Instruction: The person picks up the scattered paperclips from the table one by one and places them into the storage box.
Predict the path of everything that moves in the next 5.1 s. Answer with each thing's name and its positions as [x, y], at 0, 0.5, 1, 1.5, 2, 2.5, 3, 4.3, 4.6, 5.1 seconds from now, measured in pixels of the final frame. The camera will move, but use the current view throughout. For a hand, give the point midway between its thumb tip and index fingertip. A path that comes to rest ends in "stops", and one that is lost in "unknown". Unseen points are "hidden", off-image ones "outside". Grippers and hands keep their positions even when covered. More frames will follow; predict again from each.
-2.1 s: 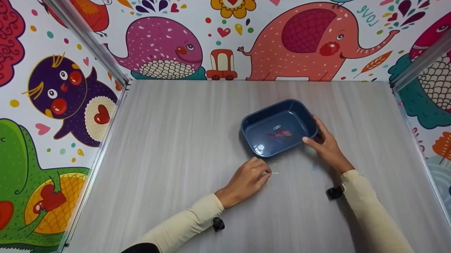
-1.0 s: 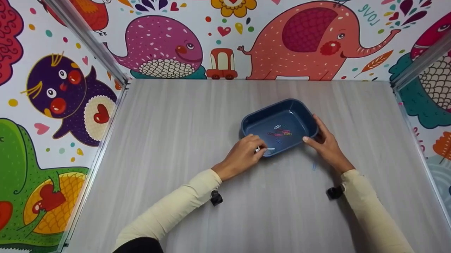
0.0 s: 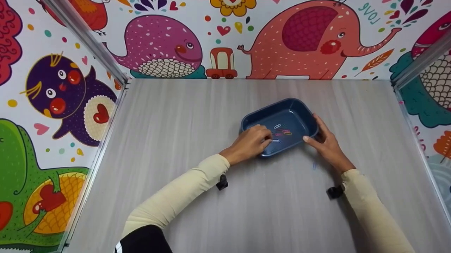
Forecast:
white paperclip: [276, 141] [279, 138] [281, 135] [284, 133] [286, 134] [291, 134] stops
left hand: [271, 143] [276, 141] [275, 138] [277, 134] [280, 134] [287, 135] [285, 134] [295, 159] [301, 165] [307, 171]

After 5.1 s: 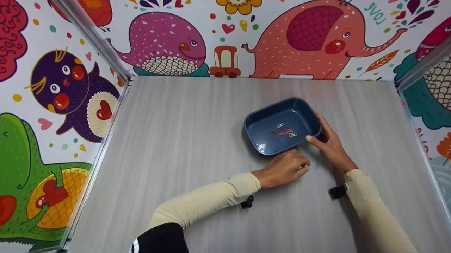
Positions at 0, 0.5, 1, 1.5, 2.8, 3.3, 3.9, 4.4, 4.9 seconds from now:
blue paperclip: [316, 165] [316, 165] [316, 165] [316, 167] [320, 166] [318, 165] [315, 168] [311, 175] [308, 181]
left hand: [309, 170] [312, 172] [313, 170] [316, 170] [316, 168] [315, 167] [311, 167] [306, 175] [302, 181]

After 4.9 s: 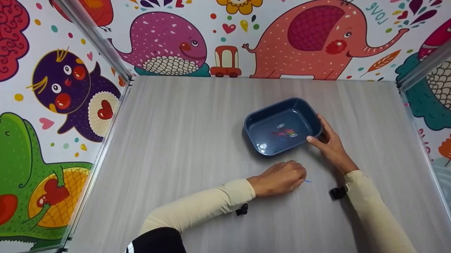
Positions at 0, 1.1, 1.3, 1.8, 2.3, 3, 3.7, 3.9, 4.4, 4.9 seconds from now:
blue paperclip: [308, 181] [296, 167] [294, 164] [285, 148] [281, 138] [281, 129] [282, 125] [282, 125] hidden hidden
left hand: [302, 182] [291, 169] [291, 165] [281, 151] [277, 140] [279, 130] [278, 127] [277, 128] [284, 124] [272, 128]

